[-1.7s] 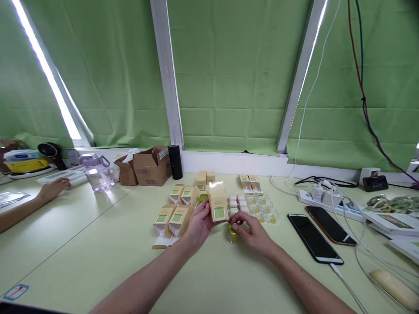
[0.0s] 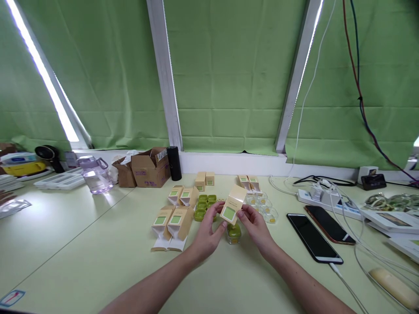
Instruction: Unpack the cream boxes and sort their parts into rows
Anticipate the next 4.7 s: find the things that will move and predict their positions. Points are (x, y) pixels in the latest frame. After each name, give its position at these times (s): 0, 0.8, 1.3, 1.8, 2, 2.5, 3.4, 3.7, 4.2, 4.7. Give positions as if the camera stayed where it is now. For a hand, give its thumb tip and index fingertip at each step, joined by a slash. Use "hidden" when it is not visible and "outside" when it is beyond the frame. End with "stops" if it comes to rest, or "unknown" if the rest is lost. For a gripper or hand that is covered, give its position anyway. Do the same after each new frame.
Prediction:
beige cream box with green square: (233, 206) (231, 206) (232, 206) (233, 205) (234, 204) (234, 206) (238, 212) (237, 210) (237, 213) (226, 197)
left hand: (229, 220)/(226, 204) (228, 220)/(225, 205) (226, 230)/(226, 204) (227, 227)/(224, 204) (226, 222)/(223, 206) (218, 218)/(224, 205) (227, 220)/(224, 202) (225, 220)/(224, 203) (229, 216)/(226, 211) (216, 209)/(213, 210)
right hand: (239, 211)/(236, 209) (234, 216)/(235, 209) (237, 213)/(235, 208) (239, 212)/(235, 208) (239, 212)/(236, 209) (238, 211)/(234, 207) (241, 209)/(235, 210) (240, 210)/(235, 210) (238, 212)/(234, 213) (247, 208)/(239, 216)

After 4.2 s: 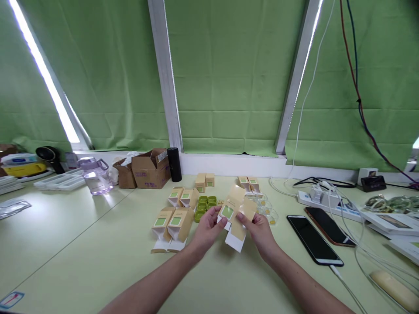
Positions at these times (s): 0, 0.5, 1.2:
beige cream box with green square: (237, 215) (226, 199) (230, 218)
left hand: (229, 218)/(227, 212) (217, 210)/(214, 212) (211, 219)/(217, 219)
right hand: (239, 214)/(235, 214) (247, 210)/(239, 218) unknown

